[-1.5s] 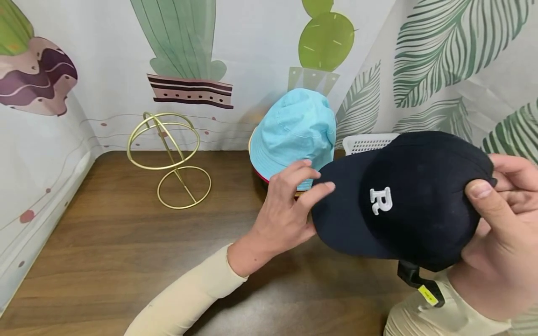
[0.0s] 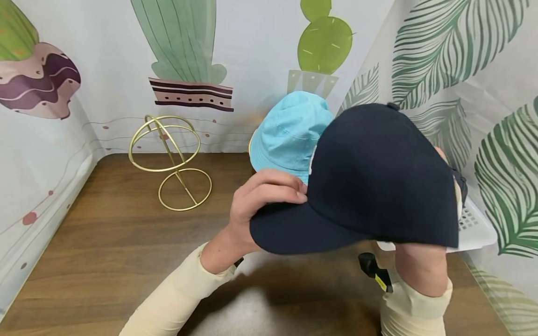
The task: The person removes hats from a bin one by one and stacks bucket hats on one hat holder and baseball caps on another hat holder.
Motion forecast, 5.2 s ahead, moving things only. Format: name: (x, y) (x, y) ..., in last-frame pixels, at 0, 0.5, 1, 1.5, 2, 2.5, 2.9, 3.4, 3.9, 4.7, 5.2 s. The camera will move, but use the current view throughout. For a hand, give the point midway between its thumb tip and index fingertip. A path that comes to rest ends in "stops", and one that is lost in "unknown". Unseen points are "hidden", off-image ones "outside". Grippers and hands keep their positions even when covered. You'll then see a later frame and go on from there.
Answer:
navy baseball cap with white R: (370, 182) (329, 146) (332, 146) (332, 135) (328, 133) (322, 129) (325, 130) (328, 145) (318, 148) (334, 170) (334, 174)
left hand: (295, 211) (281, 180) (281, 179) (260, 169) (256, 165) (245, 160) (255, 172) (271, 184) (294, 195) (325, 238) (244, 153)

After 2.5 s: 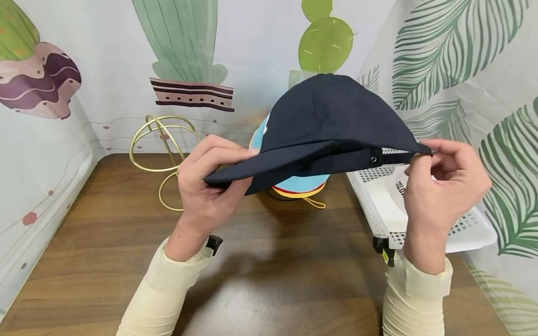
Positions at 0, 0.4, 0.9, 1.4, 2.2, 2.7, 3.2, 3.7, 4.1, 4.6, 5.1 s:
navy baseball cap with white R: (324, 129) (327, 130) (331, 145) (320, 148) (336, 170) (335, 174) (321, 183) (296, 191) (272, 190) (238, 179) (203, 158)
left hand: (248, 160) (257, 172) (273, 184) (296, 195) (327, 238) (246, 153) (247, 144) (234, 144) (213, 137) (180, 126) (140, 104)
right hand: (421, 149) (401, 151) (379, 160) (388, 150) (389, 140) (390, 140) (375, 142) (347, 159) (320, 146) (287, 137) (249, 117)

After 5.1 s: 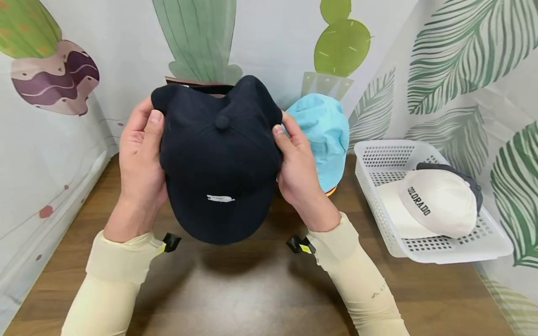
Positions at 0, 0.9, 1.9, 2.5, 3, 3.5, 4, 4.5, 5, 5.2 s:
navy baseball cap with white R: (219, 159) (181, 140) (171, 150) (174, 162) (175, 164) (177, 165) (181, 163) stops
left hand: (160, 105) (141, 94) (136, 121) (140, 136) (143, 142) (141, 145) (140, 146) (135, 150) (124, 148) (118, 147)
right hand: (265, 119) (226, 105) (213, 125) (214, 140) (214, 145) (214, 145) (216, 146) (220, 151) (223, 160) (223, 168)

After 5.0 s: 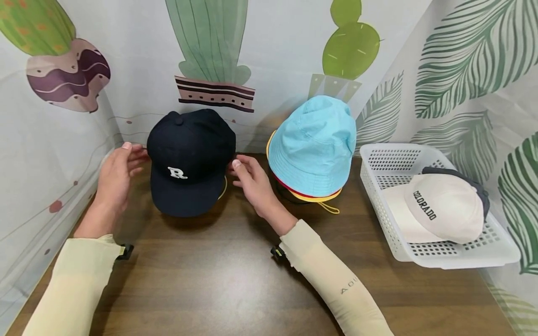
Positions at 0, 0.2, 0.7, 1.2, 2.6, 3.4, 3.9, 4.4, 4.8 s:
left hand: (133, 146) (127, 144) (129, 148) (163, 165) (287, 201) (319, 214) (340, 221) (368, 231) (382, 236)
right hand: (229, 159) (230, 167) (233, 184) (259, 192) (430, 147) (490, 151) (485, 158) (484, 173) (472, 181)

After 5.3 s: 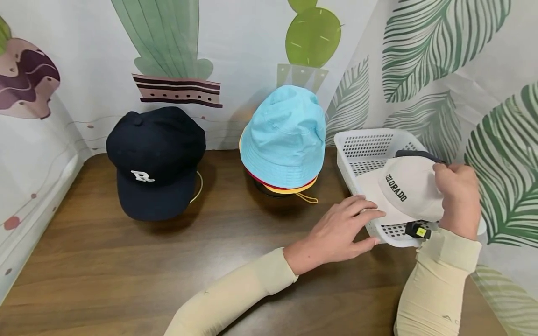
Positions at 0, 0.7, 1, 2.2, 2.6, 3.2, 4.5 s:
white COLORADO baseball cap: (403, 189) (404, 189) (403, 185) (421, 170) (429, 165) (437, 164) (409, 180)
left hand: (373, 226) (374, 230) (374, 230) (374, 230) (374, 230) (370, 228) (331, 209)
right hand: (436, 169) (430, 168) (423, 161) (441, 149) (455, 147) (468, 147) (464, 167)

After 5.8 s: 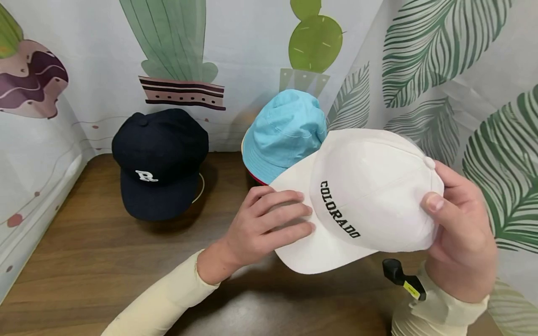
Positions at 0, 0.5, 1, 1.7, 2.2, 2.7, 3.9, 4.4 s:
white COLORADO baseball cap: (357, 198) (365, 210) (349, 164) (334, 154) (333, 154) (320, 146) (316, 136) (315, 136)
left hand: (301, 220) (289, 226) (280, 200) (281, 197) (281, 195) (269, 187) (248, 170) (239, 167)

